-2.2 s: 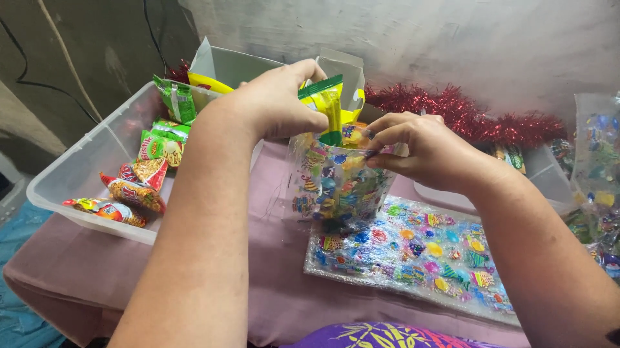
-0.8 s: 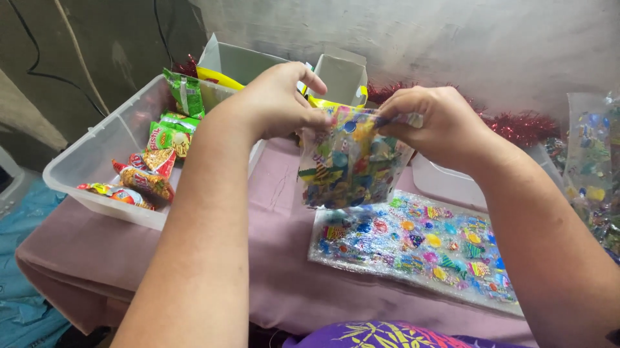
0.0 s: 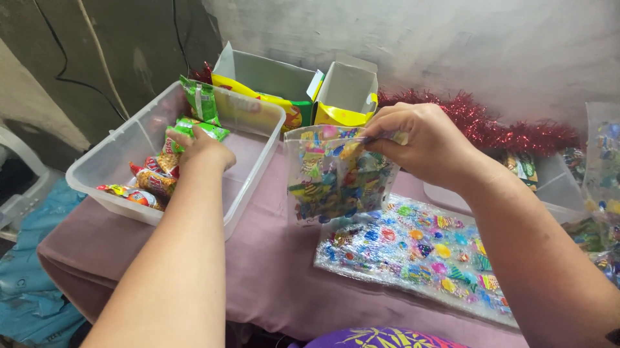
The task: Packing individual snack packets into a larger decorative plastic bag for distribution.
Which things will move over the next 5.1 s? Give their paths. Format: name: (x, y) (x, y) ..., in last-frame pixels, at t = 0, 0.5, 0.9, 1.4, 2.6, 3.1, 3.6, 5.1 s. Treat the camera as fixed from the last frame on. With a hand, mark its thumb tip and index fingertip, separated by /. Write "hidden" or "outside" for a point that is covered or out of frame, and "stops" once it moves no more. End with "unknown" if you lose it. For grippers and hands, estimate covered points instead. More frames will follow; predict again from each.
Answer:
clear balloon-print gift bag: (339, 174) (344, 174) (358, 174) (371, 191) (374, 203) (379, 202) (373, 193) (368, 196)
green snack packet: (176, 142) (184, 140) (222, 105) (303, 78) (410, 187) (406, 199) hidden hidden
red and orange snack packet: (155, 183) (155, 183) (155, 183) (155, 183) (155, 183) (155, 183) (155, 183) (411, 91)
left hand: (222, 160)/(192, 130) (216, 162)/(197, 140) (237, 130)/(219, 111) (302, 77)/(279, 61) (398, 138)/(403, 152) (407, 160)/(412, 169) (234, 136)/(210, 119) (409, 75)/(400, 50)
right hand: (371, 143)/(363, 141) (372, 148)/(365, 145) (390, 148)/(383, 145) (397, 167)/(391, 158) (411, 182)/(403, 177) (412, 182)/(405, 177) (386, 184)/(386, 180) (394, 186)/(408, 190)

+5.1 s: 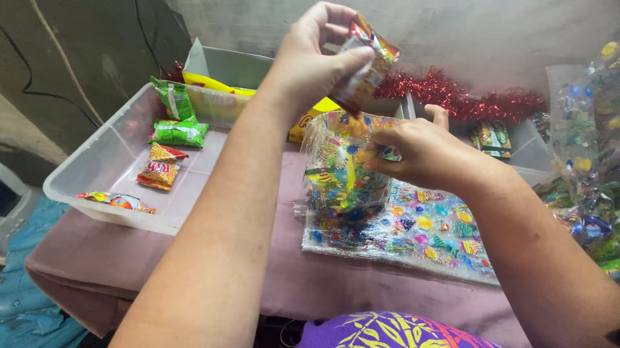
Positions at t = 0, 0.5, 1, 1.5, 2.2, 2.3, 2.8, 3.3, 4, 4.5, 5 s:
clear balloon-print gift bag: (347, 176) (349, 181) (348, 183) (353, 184) (350, 183) (350, 181) (372, 155) (407, 171) (423, 160) (431, 154) (443, 163)
red and orange snack packet: (364, 66) (365, 99) (375, 128) (371, 133) hidden hidden hidden hidden hidden hidden hidden
left hand: (369, 52)/(359, 29) (360, 95)/(370, 56) (364, 132)/(343, 134) (346, 150)/(347, 132) (357, 153)/(357, 135) (353, 149)/(354, 132) (363, 124)/(365, 111) (405, 133)/(404, 121) (428, 130)/(435, 114) (431, 122)/(441, 110) (453, 143)/(461, 128)
right hand: (370, 163)/(384, 166) (370, 166)/(383, 163) (374, 165)/(373, 153) (372, 170)/(363, 140) (366, 160)/(374, 143) (369, 148)/(373, 127) (443, 96)/(428, 105) (435, 177)/(416, 191) (442, 175)/(437, 175) (449, 182)/(444, 190) (460, 188)/(455, 190)

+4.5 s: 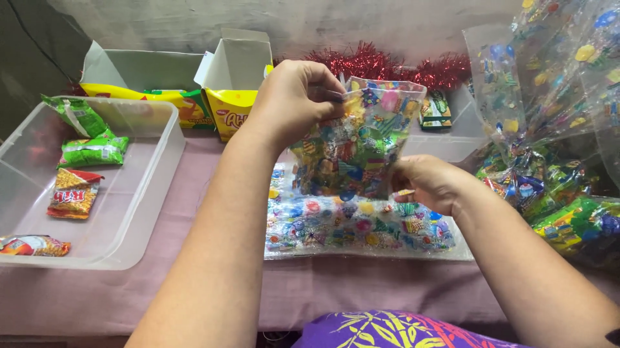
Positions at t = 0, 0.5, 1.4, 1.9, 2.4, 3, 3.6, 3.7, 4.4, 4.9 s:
clear balloon-print gift bag: (354, 143) (369, 150) (377, 148) (377, 152) (362, 183) (364, 180) (375, 151) (373, 149) (379, 154) (379, 167)
left hand: (340, 111)/(346, 99) (365, 132)/(370, 115) (373, 129)/(376, 114) (376, 140)/(380, 124) (368, 137)/(361, 120) (363, 203)/(349, 172) (371, 162)/(351, 95) (368, 162)/(350, 85) (370, 174)/(362, 90) (375, 187)/(368, 142)
right hand: (381, 166)/(378, 175) (396, 170)/(391, 172) (400, 154)/(392, 156) (399, 131)/(386, 144) (391, 163)/(396, 162) (384, 163)/(393, 152) (378, 129)/(395, 113) (384, 132)/(400, 115) (405, 125)/(428, 102) (450, 116)/(468, 100)

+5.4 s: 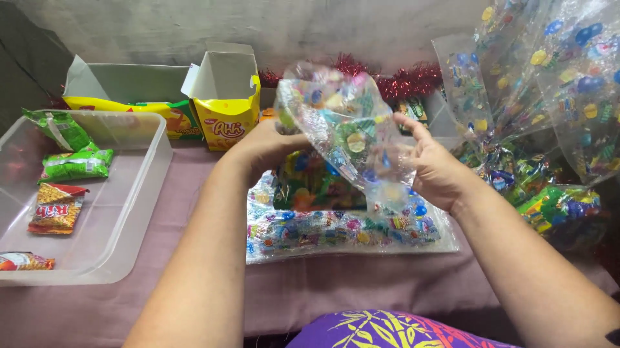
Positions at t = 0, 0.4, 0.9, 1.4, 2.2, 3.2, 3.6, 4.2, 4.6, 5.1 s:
clear balloon-print gift bag: (334, 150) (337, 163) (338, 177) (341, 154) (340, 168) (337, 169) (337, 164) (339, 178) (336, 182) (334, 209)
green snack packet: hidden (344, 182) (341, 207) (342, 185) (340, 209) (337, 207) (345, 202) (336, 223) (324, 228) (320, 242)
left hand: (329, 143)/(314, 127) (334, 156)/(327, 148) (341, 179)/(333, 171) (338, 151)/(334, 148) (342, 177)/(332, 178) (329, 177)/(317, 174) (341, 162)/(327, 163) (330, 190)/(329, 183) (314, 193)/(318, 191) (325, 214)/(313, 193)
right hand: (385, 162)/(396, 116) (419, 88)/(399, 98) (417, 101)/(426, 115) (401, 113)/(390, 128) (415, 122)/(419, 124) (399, 127)/(403, 134) (407, 114)/(404, 123) (436, 109)/(432, 115) (443, 117)/(463, 109) (385, 126)/(343, 115)

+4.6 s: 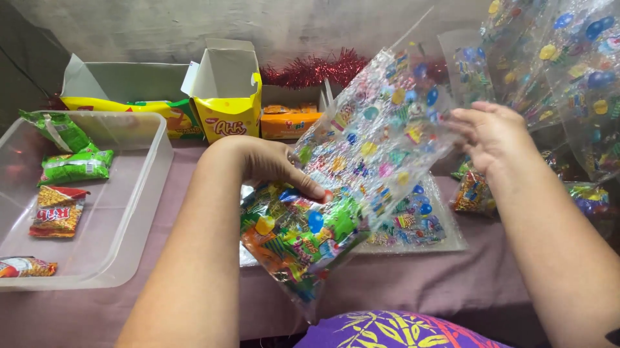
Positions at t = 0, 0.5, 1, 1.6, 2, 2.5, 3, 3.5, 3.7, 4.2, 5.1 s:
clear balloon-print gift bag: (344, 184) (344, 213) (353, 214) (356, 114) (368, 103) (360, 135) (362, 122) (356, 129) (360, 130) (349, 112) (344, 133)
green snack packet: (331, 230) (329, 247) (335, 253) (372, 157) (376, 153) (374, 162) (373, 170) (370, 188) (370, 192) (373, 165) (361, 195)
left hand: (325, 198)/(327, 195) (336, 220)/(321, 196) (334, 215)/(328, 197) (356, 134)/(343, 125) (356, 120)/(347, 115) (352, 185)/(333, 151) (325, 109)/(328, 133) (312, 103)/(314, 122) (329, 103)/(326, 121) (304, 92)/(318, 108) (343, 139)/(330, 124)
right hand: (452, 115)/(472, 106) (394, 126)/(351, 115) (402, 114)/(396, 116) (387, 117)/(384, 119) (389, 122)/(389, 114) (377, 176)/(372, 149) (401, 120)/(396, 128) (405, 106)/(400, 114) (413, 102)/(407, 111) (410, 107)/(398, 106) (394, 124)/(388, 115)

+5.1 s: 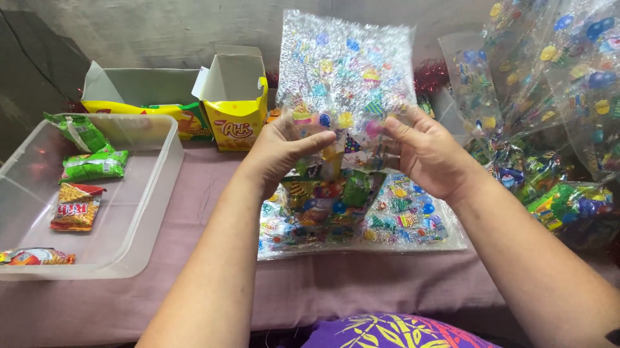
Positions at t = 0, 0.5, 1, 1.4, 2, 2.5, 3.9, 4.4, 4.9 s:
clear balloon-print gift bag: (341, 130) (339, 126) (333, 123) (330, 123) (343, 114) (347, 120) (362, 112) (364, 113) (368, 114)
green snack packet: (357, 189) (360, 184) (357, 176) (351, 178) (356, 175) (358, 178) (371, 165) (366, 170) (375, 168)
left hand: (339, 135)/(328, 122) (334, 120)/(329, 115) (343, 129)/(332, 120) (330, 130)/(327, 122) (365, 126)/(351, 125) (363, 120)/(338, 126) (381, 116)/(368, 109) (374, 111)/(360, 115) (373, 113)/(363, 106)
right hand: (389, 121)/(383, 113) (383, 131)/(381, 129) (382, 127)/(382, 122) (374, 130)/(379, 126) (383, 123)/(383, 124) (386, 123)/(384, 123) (375, 119)/(378, 114) (382, 124)/(378, 124) (374, 123)/(376, 112)

